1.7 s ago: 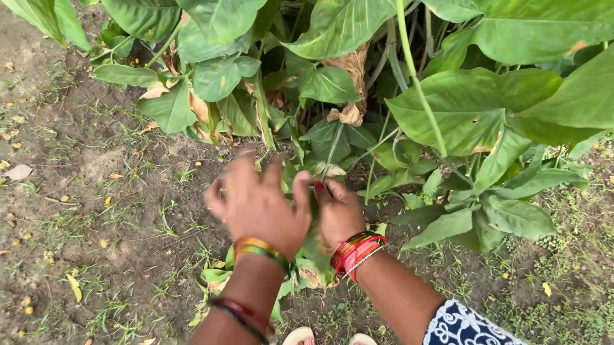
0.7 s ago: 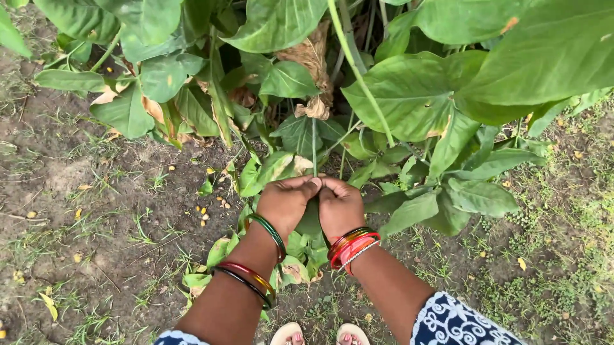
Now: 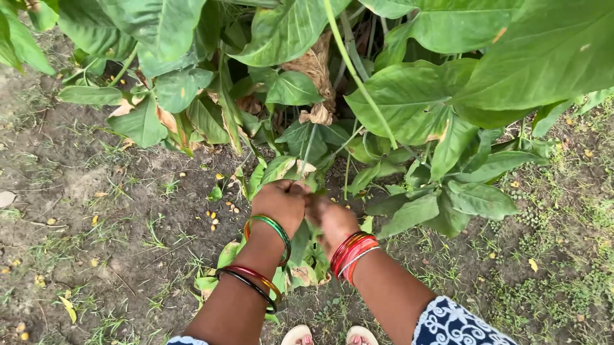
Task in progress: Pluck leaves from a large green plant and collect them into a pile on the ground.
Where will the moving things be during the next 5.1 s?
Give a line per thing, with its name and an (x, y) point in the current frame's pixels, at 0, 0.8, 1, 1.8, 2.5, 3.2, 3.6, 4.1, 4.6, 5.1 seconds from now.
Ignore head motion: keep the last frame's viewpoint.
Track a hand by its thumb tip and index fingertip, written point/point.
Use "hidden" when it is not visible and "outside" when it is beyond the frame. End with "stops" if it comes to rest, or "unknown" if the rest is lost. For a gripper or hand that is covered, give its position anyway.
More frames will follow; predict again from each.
dark green leaf: (301, 240) (324, 224) (323, 213) (315, 243) hidden hidden hidden hidden hidden hidden
broad blue-green leaf: (153, 24) (153, 24) (153, 24) (153, 24) (153, 24) (153, 24) (294, 2) (297, 102) (309, 140) (299, 181)
left hand: (298, 187)/(305, 193) (320, 180)/(322, 179) (331, 176)/(338, 181) (317, 174)/(322, 180) (302, 179)/(270, 161) (167, 63)/(95, 24) (275, 45)/(285, 57) (303, 127)/(288, 127) (329, 92)/(313, 99) (319, 104)/(303, 116)
right hand: (315, 200)/(306, 203) (327, 181)/(319, 182) (329, 180)/(320, 184) (321, 216)/(319, 212) (330, 209)/(324, 201) (291, 140)/(288, 127) (311, 56)/(292, 67) (324, 86)/(332, 86) (318, 111)/(339, 117) (311, 136)/(312, 133)

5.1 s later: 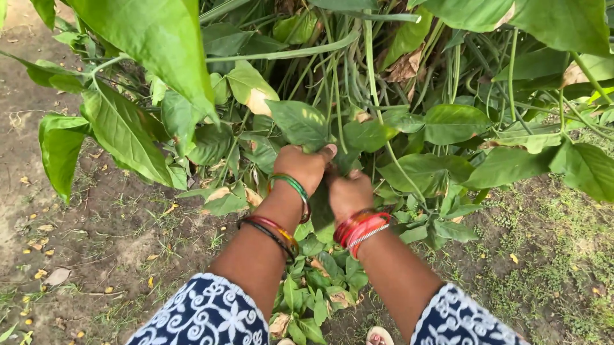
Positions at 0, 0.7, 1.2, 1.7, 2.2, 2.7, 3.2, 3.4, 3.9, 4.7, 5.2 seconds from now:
broad blue-green leaf: (324, 209) (318, 256) hidden hidden hidden hidden hidden hidden hidden hidden hidden
long pointed green leaf: (127, 132) (127, 132) (127, 132) (115, 77) (157, 120) (186, 175) (168, 180) (160, 177) (176, 189) (177, 210) (181, 200)
left hand: (333, 148)/(321, 158) (323, 222)/(321, 225) (200, 122)/(141, 114) (168, 95)/(77, 55) (174, 106)/(160, 111) (200, 152)/(194, 159) (183, 118)/(186, 133) (179, 115)/(184, 136) (190, 126)/(195, 138) (200, 137)/(206, 132) (205, 129)/(223, 125)
right hand: (327, 172)/(327, 169) (311, 265)/(310, 256) (296, 228)/(294, 215) (226, 138)/(257, 110) (180, 125)/(208, 113) (192, 112)/(203, 116) (190, 123)/(190, 128) (194, 131)/(196, 125) (206, 134)/(210, 135) (219, 141)/(213, 139) (226, 141)/(219, 134)

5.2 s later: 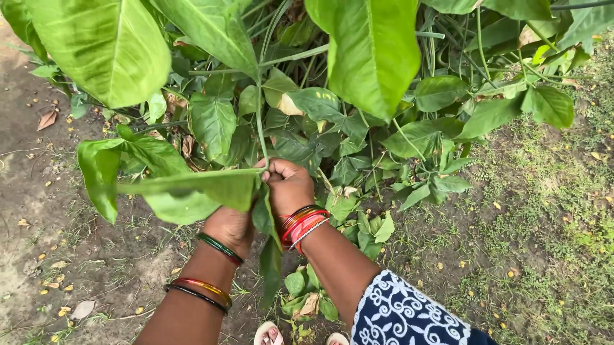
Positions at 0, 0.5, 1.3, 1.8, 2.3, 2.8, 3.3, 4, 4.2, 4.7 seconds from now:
long pointed green leaf: (271, 259) (318, 257) hidden hidden hidden hidden hidden hidden hidden hidden
large bright green leaf: (372, 53) (372, 53) (372, 53) (151, 7) (262, 46) (301, 124) (303, 160) (291, 172) (293, 188) (296, 201)
left hand: (261, 175)/(269, 164) (265, 192)/(268, 188) (280, 75)/(266, 63) outside (236, 72)/(248, 62) (289, 76)/(271, 104) (296, 98)/(299, 106) (289, 124)/(292, 130) (288, 134)/(286, 136) (287, 150)/(287, 150)
right hand: (267, 175)/(258, 170) (322, 231)/(317, 223) (301, 80)/(325, 53) outside (265, 21)/(259, 22) (307, 93)/(300, 102) (306, 116)/(301, 120) (293, 132)/(291, 120) (295, 142)/(291, 130) (300, 151)/(297, 145)

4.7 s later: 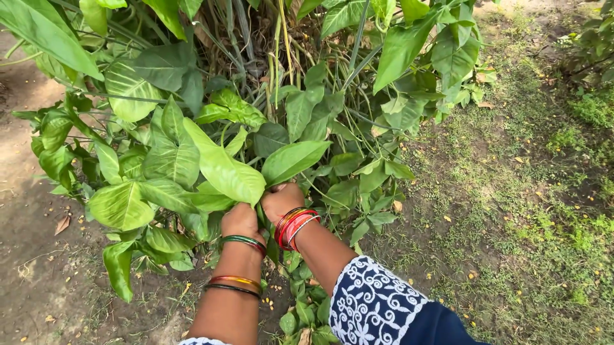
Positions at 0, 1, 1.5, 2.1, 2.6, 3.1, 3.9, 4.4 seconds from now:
large bright green leaf: (270, 235) (311, 259) hidden hidden hidden hidden hidden hidden
large glossy green leaf: hidden hidden hidden outside outside (51, 47) (117, 133) (157, 202)
left hand: (251, 194)/(253, 193) (246, 190)/(246, 193) (246, 196)/(246, 200) (246, 196)/(244, 211) (128, 65)/(44, 47) (95, 51)/(74, 27) (139, 85)/(141, 95) (184, 144)/(187, 158)
right hand: (262, 192)/(259, 188) (311, 261)/(318, 251) (290, 226)/(292, 231) (271, 187)/(272, 181) (215, 126)/(231, 62) (131, 60)/(153, 42) (185, 89)/(188, 99) (195, 149)/(193, 147)

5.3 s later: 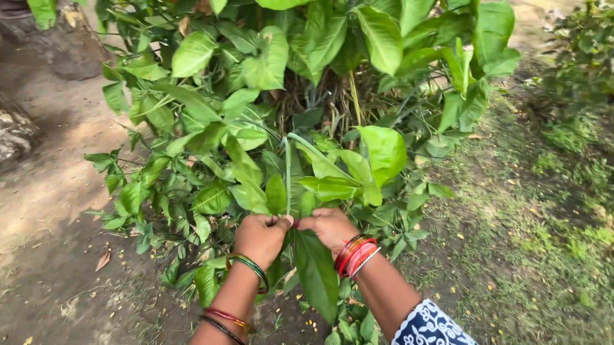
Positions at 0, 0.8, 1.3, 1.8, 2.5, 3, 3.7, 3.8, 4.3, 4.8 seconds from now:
large glossy green leaf: (315, 270) (319, 264) (321, 263) (352, 255) hidden hidden hidden hidden hidden hidden
broad veined green leaf: hidden hidden hidden hidden hidden hidden outside outside outside (323, 10)
left hand: (290, 218)/(282, 230) (297, 217)/(286, 224) (303, 215)/(295, 222) (297, 212)/(290, 225) (264, 192)/(215, 174) (219, 75)/(195, 30) (271, 50)/(264, 2) (279, 53)/(275, 8) (293, 54)/(302, 16) (304, 55)/(304, 37)
right hand: (300, 222)/(305, 223) (299, 220)/(299, 217) (305, 219)/(305, 215) (334, 221)/(337, 217) (308, 184)/(312, 161) (232, 82)/(231, 46) (273, 51)/(272, 13) (283, 56)/(282, 17) (306, 56)/(308, 23) (312, 50)/(310, 33)

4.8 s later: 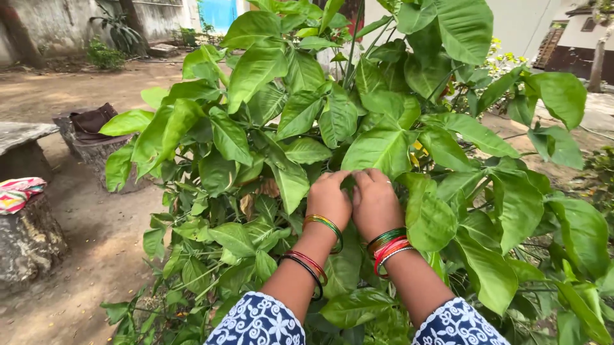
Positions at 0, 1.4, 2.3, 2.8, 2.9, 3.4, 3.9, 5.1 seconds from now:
broad veined green leaf: (377, 153) (353, 229) (368, 253) (376, 255) (384, 259) (385, 256) (384, 244) (387, 254)
left hand: (346, 193)/(348, 172) (346, 219)/(334, 209) (371, 227)/(352, 216) (379, 203)/(361, 215) (383, 199)/(365, 216) (381, 216)/(365, 214) (387, 215)/(367, 217) (391, 221)/(386, 226)
right hand: (357, 189)/(355, 171) (362, 216)/(374, 208) (373, 208)/(365, 208) (382, 212)/(377, 214) (383, 212)/(377, 214) (388, 213)/(386, 214) (387, 213)/(382, 216) (396, 221)/(390, 221)

